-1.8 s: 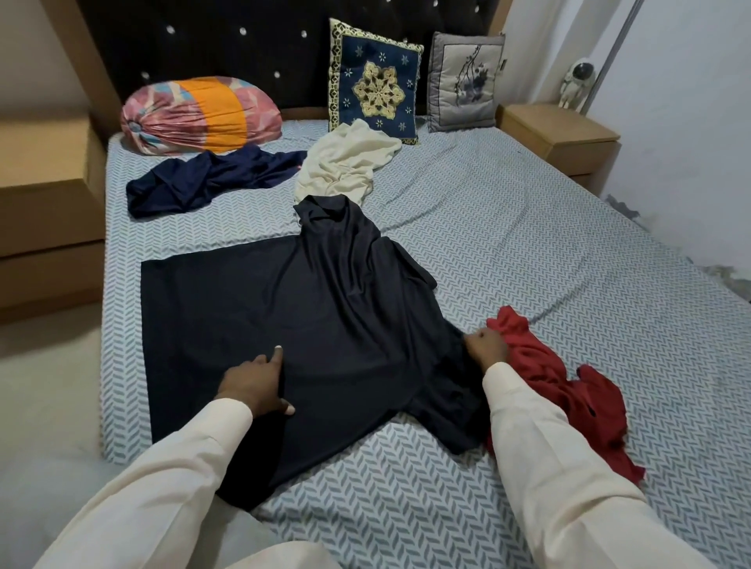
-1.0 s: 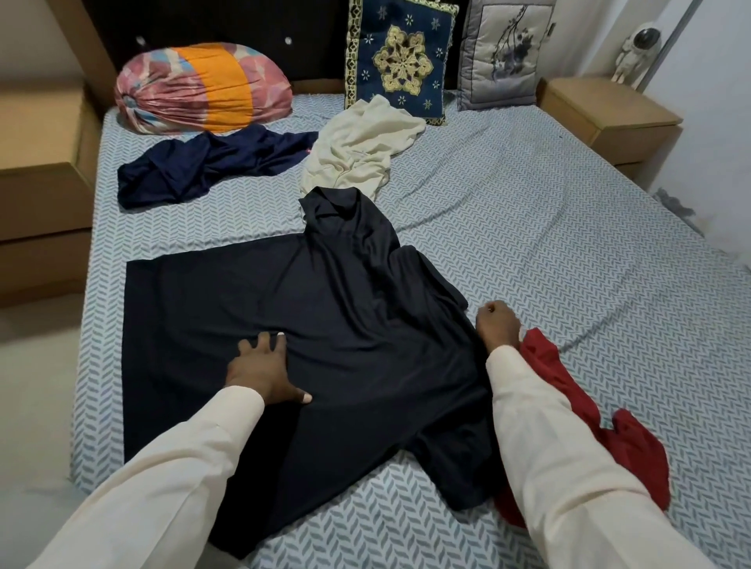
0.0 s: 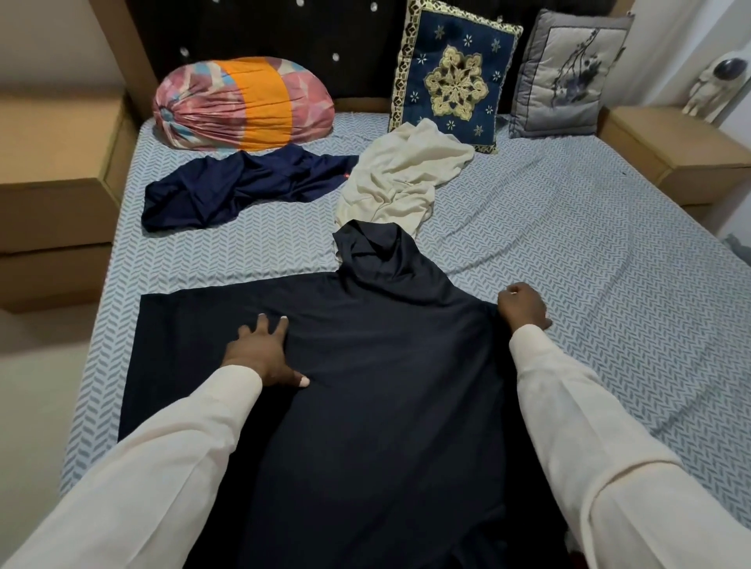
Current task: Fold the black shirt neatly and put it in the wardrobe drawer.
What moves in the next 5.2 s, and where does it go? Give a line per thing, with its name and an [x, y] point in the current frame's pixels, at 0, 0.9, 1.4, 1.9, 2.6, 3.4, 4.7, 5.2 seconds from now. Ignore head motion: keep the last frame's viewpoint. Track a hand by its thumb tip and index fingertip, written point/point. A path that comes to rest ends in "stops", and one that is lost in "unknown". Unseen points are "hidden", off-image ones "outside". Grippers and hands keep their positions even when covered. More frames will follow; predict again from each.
black polo shirt: [346, 405] [332, 391] [302, 393] [298, 390] [311, 413] [333, 463] [322, 480] [321, 466]
left hand: [309, 381]/[284, 314] [304, 347]/[278, 292] [170, 295]/[162, 290] [142, 296]/[153, 288] [234, 397]/[228, 376] outside outside outside
right hand: [501, 297]/[502, 293] [354, 278]/[358, 257] [355, 275]/[348, 258] [352, 276]/[344, 257] [364, 307]/[354, 285] outside/[342, 562] outside outside

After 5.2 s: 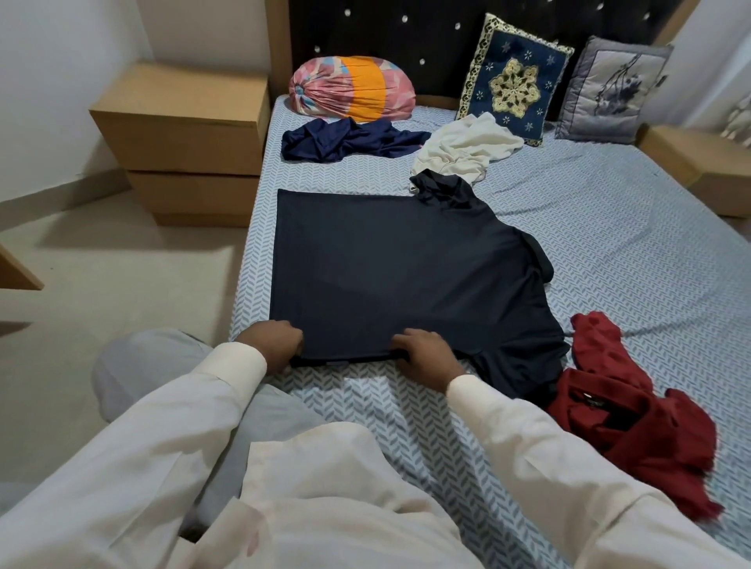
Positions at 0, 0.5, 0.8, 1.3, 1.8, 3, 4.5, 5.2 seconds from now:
black polo shirt: [405, 279] [407, 281] [411, 266] [404, 244] [405, 249] [395, 258] [378, 267] [403, 261]
left hand: [286, 358]/[295, 346] [283, 358]/[289, 349] [292, 325]/[283, 329] [285, 261]/[280, 266] [333, 262]/[323, 244] [410, 322]/[415, 283] [292, 193]/[296, 188] [283, 241]/[288, 238]
right hand: [398, 362]/[394, 351] [491, 362]/[481, 359] [486, 308]/[478, 311] [458, 256]/[453, 258] [452, 276]/[469, 263] [531, 294]/[538, 292] [416, 205]/[413, 200] [435, 238]/[439, 243]

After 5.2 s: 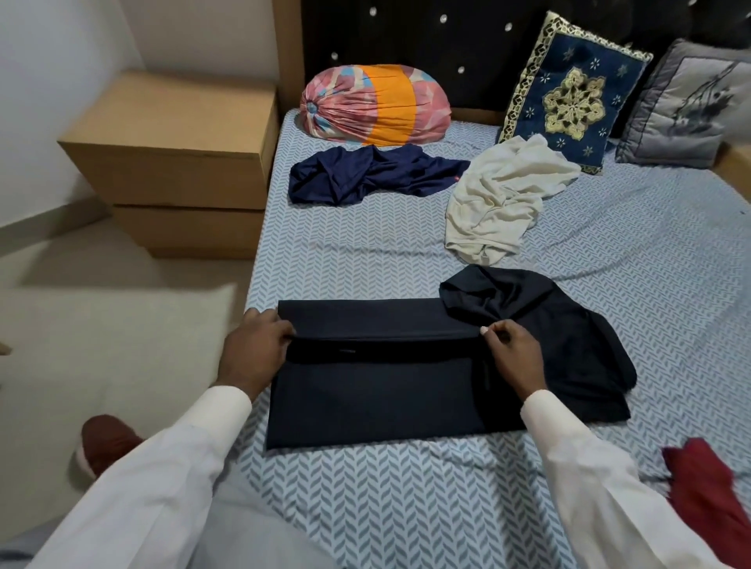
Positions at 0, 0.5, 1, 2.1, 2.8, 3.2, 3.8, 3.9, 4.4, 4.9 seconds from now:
black polo shirt: [440, 364] [445, 368] [436, 364] [428, 368] [433, 372] [428, 372] [428, 377] [428, 375] [425, 371] [457, 376]
left hand: [285, 342]/[292, 338] [280, 374]/[284, 364] [416, 403]/[398, 345] [355, 351]/[334, 314] [355, 354]/[334, 316] [358, 352]/[332, 316] [359, 352]/[332, 316] [360, 351]/[332, 316] [328, 371]/[298, 343] [299, 415]/[273, 408]
right hand: [482, 331]/[487, 337] [475, 354]/[487, 359] [494, 308]/[508, 281] [548, 305]/[553, 307] [581, 319]/[595, 317] [532, 343]/[536, 323] [541, 335]/[565, 315] [543, 334]/[564, 315] [549, 382]/[562, 365] [400, 365]/[404, 355]

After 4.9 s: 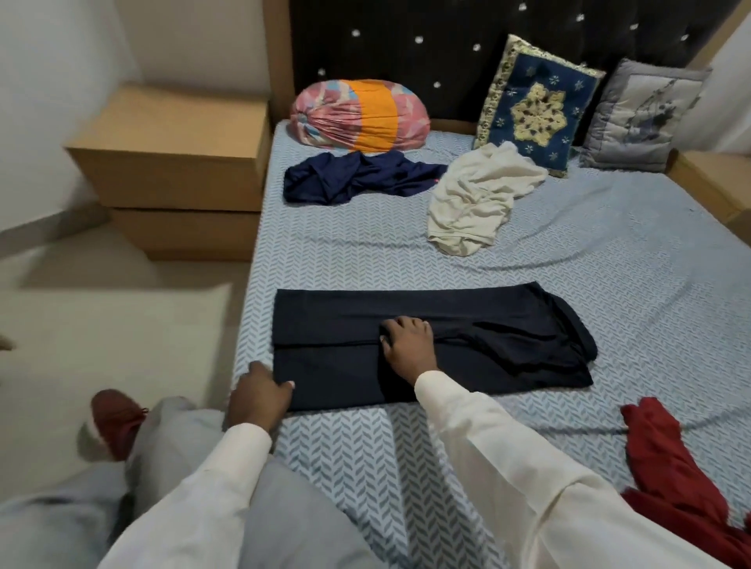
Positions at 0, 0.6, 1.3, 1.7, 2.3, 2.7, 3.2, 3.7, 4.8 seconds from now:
black polo shirt: [434, 345] [436, 341] [454, 337] [453, 338] [453, 339] [376, 323] [387, 328] [401, 342] [409, 344]
left hand: [294, 383]/[270, 379] [289, 390]/[291, 380] [352, 391]/[352, 373] [348, 395]/[349, 363] [343, 383]/[337, 382] [220, 358]/[209, 364] [288, 383]/[290, 356] [334, 395]/[339, 358] [343, 400]/[344, 393]
right hand: [384, 338]/[387, 331] [259, 342]/[287, 313] [350, 321]/[352, 313] [352, 309]/[363, 290] [321, 334]/[337, 310] [227, 297]/[231, 291] [316, 331]/[320, 287] [433, 328]/[431, 296] [471, 381]/[488, 334]

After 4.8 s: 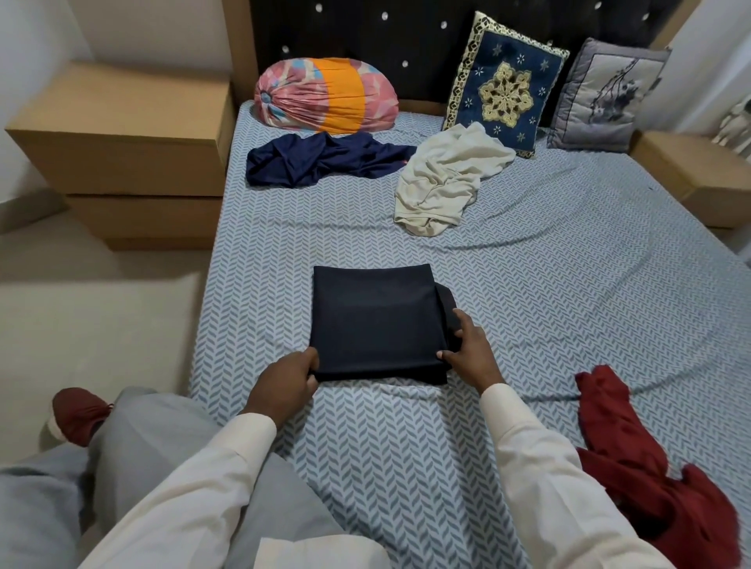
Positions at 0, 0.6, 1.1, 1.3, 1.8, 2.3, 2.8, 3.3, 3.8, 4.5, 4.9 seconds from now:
black polo shirt: [379, 324] [381, 324] [380, 309] [335, 295] [291, 316] [296, 320] [297, 319] [297, 321] [297, 320] [314, 299] [330, 338]
left hand: [311, 380]/[312, 372] [324, 359]/[311, 359] [313, 361]/[293, 364] [252, 337]/[251, 344] [293, 351]/[286, 331] [341, 392]/[324, 367] [337, 415]/[334, 387] [325, 417]/[325, 398] [340, 395]/[331, 375] [248, 331]/[254, 305] [210, 300]/[210, 257]
right hand: [438, 358]/[455, 312] [416, 320]/[425, 311] [313, 296]/[323, 292] [274, 273]/[281, 273] [315, 292]/[315, 294] [383, 292]/[355, 288] [375, 288]/[356, 288] [372, 289]/[353, 287] [381, 289]/[359, 292] [379, 279]/[369, 274] [416, 280]/[415, 261]

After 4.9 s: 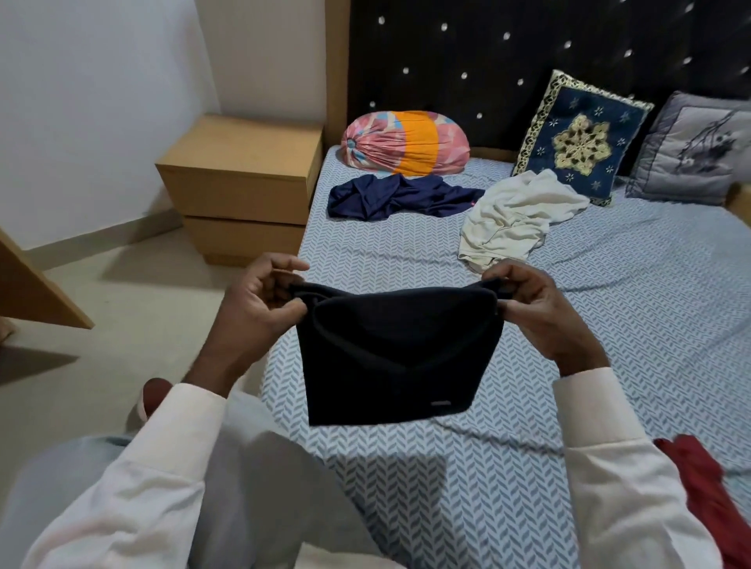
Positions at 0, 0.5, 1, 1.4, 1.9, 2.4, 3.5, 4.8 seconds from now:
black polo shirt: [397, 352] [394, 344] [393, 350] [385, 377] stops
left hand: [302, 306]/[306, 270] [342, 282]/[333, 269] [348, 389]/[334, 397] [328, 398]/[309, 398] [340, 317]/[337, 310] [336, 319]/[329, 319] [325, 332]/[326, 335] [325, 423]/[319, 413]
right hand: [481, 310]/[482, 291] [457, 294]/[464, 288] [433, 400]/[443, 405] [434, 399]/[454, 410] [438, 335]/[440, 335] [436, 339]/[441, 347] [445, 332]/[454, 340] [424, 432]/[426, 428]

